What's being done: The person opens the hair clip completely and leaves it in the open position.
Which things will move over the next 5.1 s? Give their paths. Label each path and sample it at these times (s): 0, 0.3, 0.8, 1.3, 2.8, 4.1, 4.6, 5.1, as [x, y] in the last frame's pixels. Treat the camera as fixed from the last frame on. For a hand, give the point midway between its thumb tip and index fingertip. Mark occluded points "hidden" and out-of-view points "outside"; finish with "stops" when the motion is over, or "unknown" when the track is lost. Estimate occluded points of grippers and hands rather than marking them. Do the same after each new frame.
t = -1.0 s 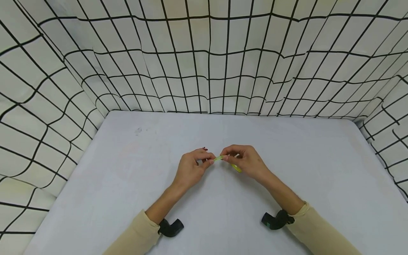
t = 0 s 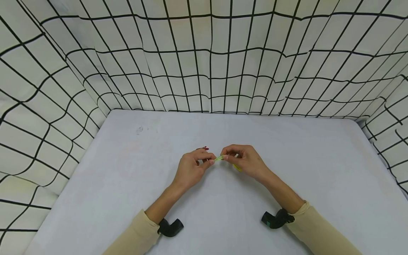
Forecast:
light green hair clip: [219, 159] [218, 159] [218, 160] [218, 160] [215, 158] [208, 162] [206, 164] [204, 166]
left hand: [207, 161] [207, 161] [207, 162] [206, 163] [202, 158] [197, 163] [194, 165] [193, 167]
right hand: [214, 157] [214, 157] [213, 158] [214, 159] [209, 159] [203, 164] [201, 165] [200, 167]

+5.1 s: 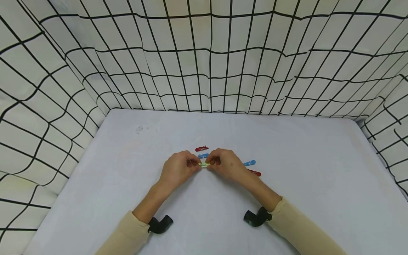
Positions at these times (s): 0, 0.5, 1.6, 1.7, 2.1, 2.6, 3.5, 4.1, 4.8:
left hand: [193, 166] [192, 167] [200, 161] [201, 161] [209, 162] [216, 162] [222, 163] [224, 166] [226, 165]
right hand: [200, 166] [200, 168] [219, 153] [222, 152] [229, 156] [232, 160] [234, 166] stops

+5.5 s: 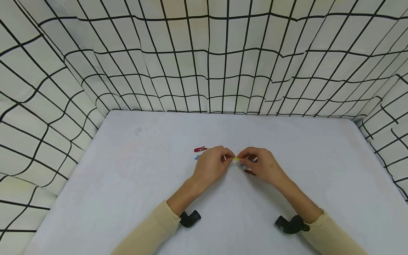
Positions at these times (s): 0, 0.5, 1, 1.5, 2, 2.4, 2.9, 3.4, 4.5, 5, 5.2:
left hand: [225, 159] [224, 159] [225, 159] [225, 158] [226, 158] [225, 159] [226, 159] [226, 159] [225, 158] [224, 154] [223, 151]
right hand: [232, 160] [230, 159] [230, 158] [231, 158] [231, 159] [231, 160] [230, 159] [230, 159] [230, 158] [229, 155] [229, 153]

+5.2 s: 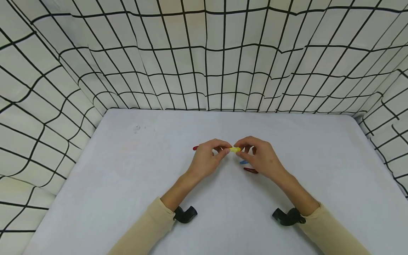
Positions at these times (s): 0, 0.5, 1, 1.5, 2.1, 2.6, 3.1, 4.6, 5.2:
yellow hair clip: [235, 149] [234, 144] [230, 142] [229, 143] [228, 143] [228, 146] [229, 147] hidden hidden
left hand: [222, 149] [221, 144] [219, 143] [217, 145] [216, 145] [215, 147] [215, 148] [228, 154] [232, 160]
right hand: [228, 151] [226, 146] [225, 144] [224, 144] [223, 145] [222, 147] [224, 147] [240, 154] [241, 159]

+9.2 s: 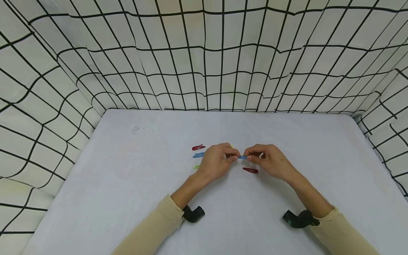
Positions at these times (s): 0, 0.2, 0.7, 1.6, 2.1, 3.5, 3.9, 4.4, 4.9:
blue hair clip: [242, 157] [242, 157] [242, 158] [242, 159] [242, 159] [241, 153] [239, 152] [235, 152] [233, 152]
left hand: [231, 157] [231, 158] [231, 158] [230, 159] [229, 160] [227, 153] [226, 151] [224, 153] [220, 153]
right hand: [237, 157] [237, 157] [237, 158] [237, 158] [237, 159] [234, 155] [232, 153] [229, 154] [227, 154]

